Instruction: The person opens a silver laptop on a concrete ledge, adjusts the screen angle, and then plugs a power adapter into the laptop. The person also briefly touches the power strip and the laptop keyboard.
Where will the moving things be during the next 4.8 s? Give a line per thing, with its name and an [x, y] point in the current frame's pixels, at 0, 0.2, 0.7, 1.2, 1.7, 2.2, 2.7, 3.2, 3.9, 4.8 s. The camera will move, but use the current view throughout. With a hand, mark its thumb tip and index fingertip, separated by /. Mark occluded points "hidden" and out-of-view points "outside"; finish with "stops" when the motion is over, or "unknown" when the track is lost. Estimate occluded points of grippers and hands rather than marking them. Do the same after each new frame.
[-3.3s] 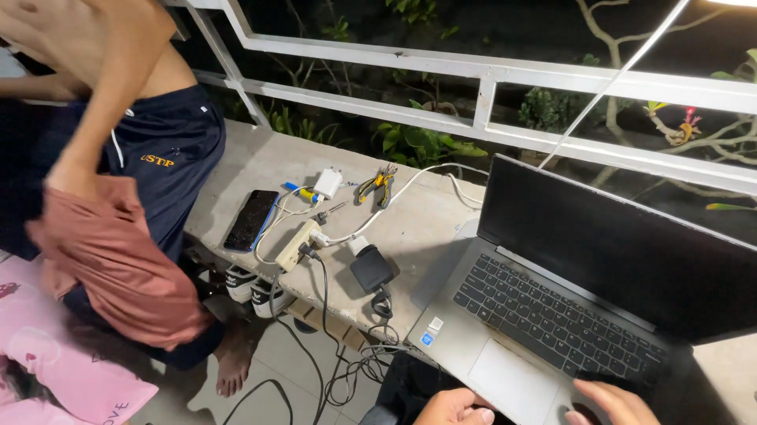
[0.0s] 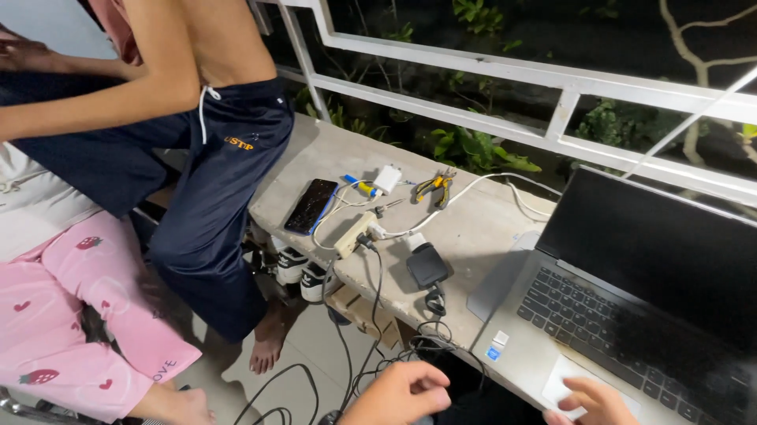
black power adapter with white plug: [427, 266] [427, 266] [425, 270] [357, 281] [374, 279] [383, 290] [383, 286] [382, 279] [378, 272] [383, 271]
left hand: [449, 397]/[451, 385] [401, 351]/[404, 347] [329, 291]/[325, 278] [318, 270]/[326, 241] [341, 263]/[347, 241] [342, 267]/[343, 244] [346, 267]/[346, 242] [350, 259]/[355, 239] [340, 267]/[356, 238] [379, 369]/[382, 378]

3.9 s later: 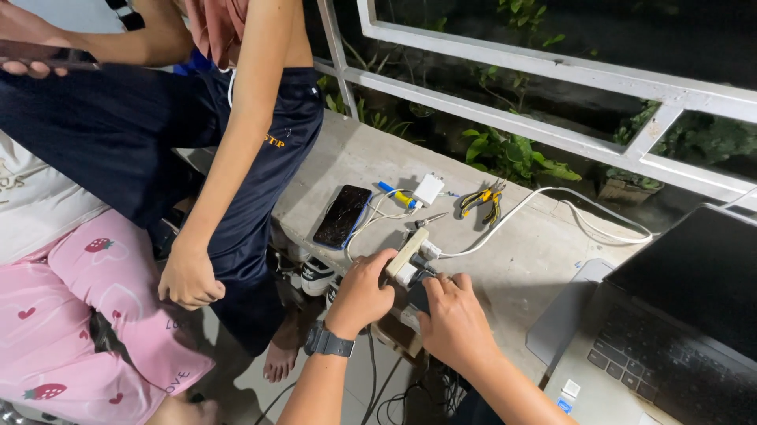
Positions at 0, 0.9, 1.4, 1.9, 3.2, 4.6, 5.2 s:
thin black charger cable: [414, 401] [414, 401] [447, 381] outside outside outside outside
left hand: [380, 285]/[397, 253] [421, 399]/[423, 409] [459, 394]/[454, 380] [474, 421]/outside [468, 400]/[476, 410] [410, 377]/[411, 374] [405, 370]/[402, 366]
right hand: [422, 314]/[427, 288] outside/[520, 423] outside outside outside outside outside

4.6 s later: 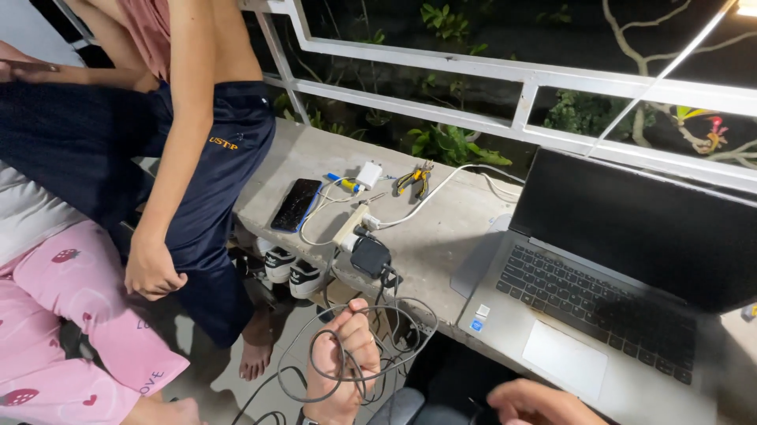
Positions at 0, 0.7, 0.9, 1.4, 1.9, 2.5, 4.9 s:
silver laptop: [606, 283] [606, 283] [606, 283] [606, 283] [606, 283] [597, 285] [571, 269]
thin black charger cable: [373, 340] [372, 337] [374, 352] [499, 326] [533, 305] [489, 255] hidden
left hand: [350, 313]/[349, 310] [342, 304]/[339, 301] [334, 318]/[337, 318] [302, 351]/[295, 330] [519, 303]/[535, 282] [487, 261]/[489, 266] unknown
right hand: [499, 418]/[488, 410] [553, 424]/[533, 415] outside/[622, 418] [581, 341]/[548, 321] [543, 306]/[533, 290] [695, 342]/[723, 343] [696, 328]/[695, 341]

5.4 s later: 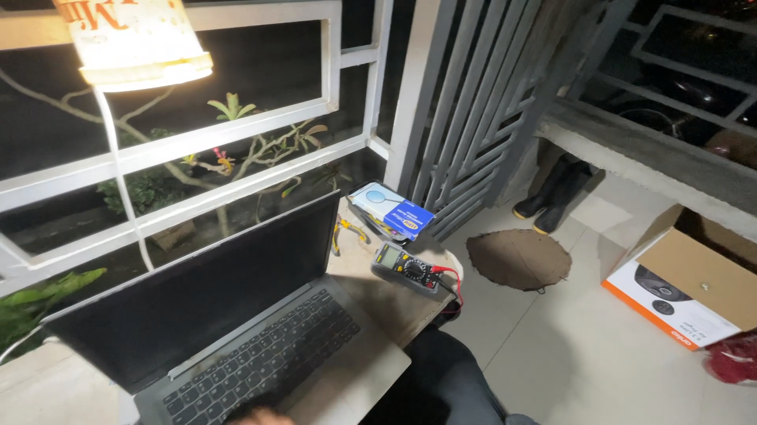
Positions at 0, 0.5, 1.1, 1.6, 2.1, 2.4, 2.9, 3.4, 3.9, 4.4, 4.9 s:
silver laptop: [242, 336] [260, 338] [260, 336] [258, 332] [267, 330] [268, 327] [275, 329] [278, 327] [288, 328] [282, 318] [282, 323]
thin black charger cable: hidden outside outside [122, 417] [138, 412] [140, 411] [144, 412] [147, 413] [153, 415] [155, 398] [154, 398]

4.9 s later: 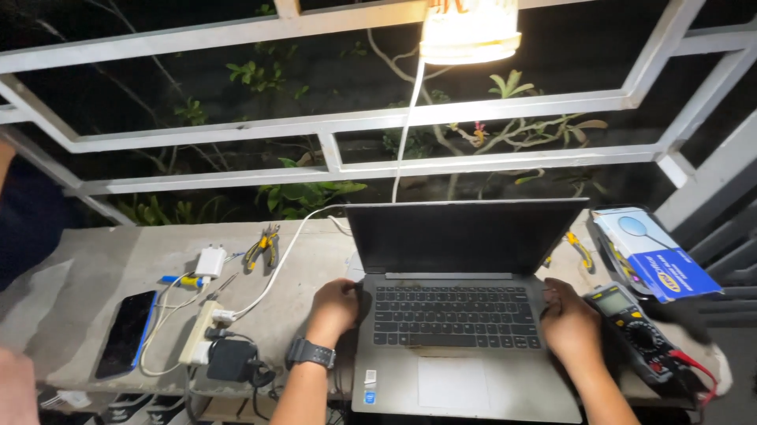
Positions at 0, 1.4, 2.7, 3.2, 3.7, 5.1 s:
silver laptop: [455, 295] [412, 290] [463, 289] [468, 291] [460, 288] [459, 280]
thin black charger cable: [355, 289] hidden hidden hidden hidden [352, 311]
left hand: [350, 294]/[360, 290] [341, 303]/[333, 290] [357, 309]/[352, 288] [364, 306]/[365, 286] [357, 316]/[357, 292] [391, 421]/[373, 383]
right hand: [562, 306]/[548, 279] [606, 361]/[591, 334] [570, 320]/[557, 287] [555, 317]/[541, 290] [560, 314]/[535, 279] [557, 389]/[550, 360]

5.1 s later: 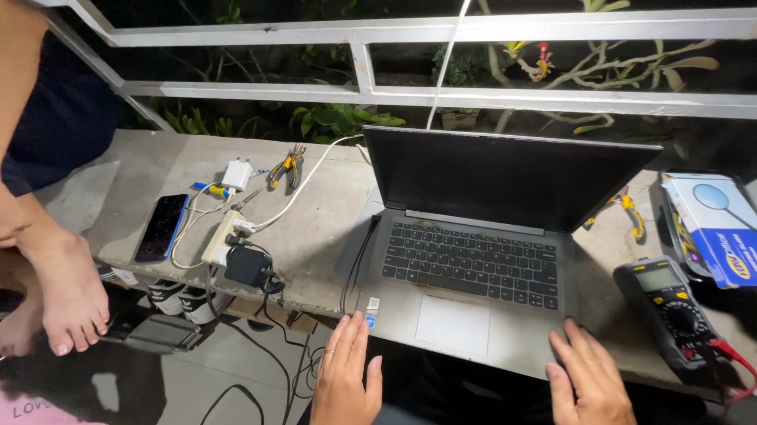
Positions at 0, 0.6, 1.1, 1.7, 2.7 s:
left hand: [378, 357]/[367, 320] [385, 349]/[380, 338] [525, 393]/[527, 347] [513, 382]/[503, 337] [445, 355]/[446, 338]
right hand: [554, 363]/[555, 333] [592, 401]/[577, 389] [543, 412]/[560, 350] [573, 394]/[552, 357] [538, 373]/[556, 321]

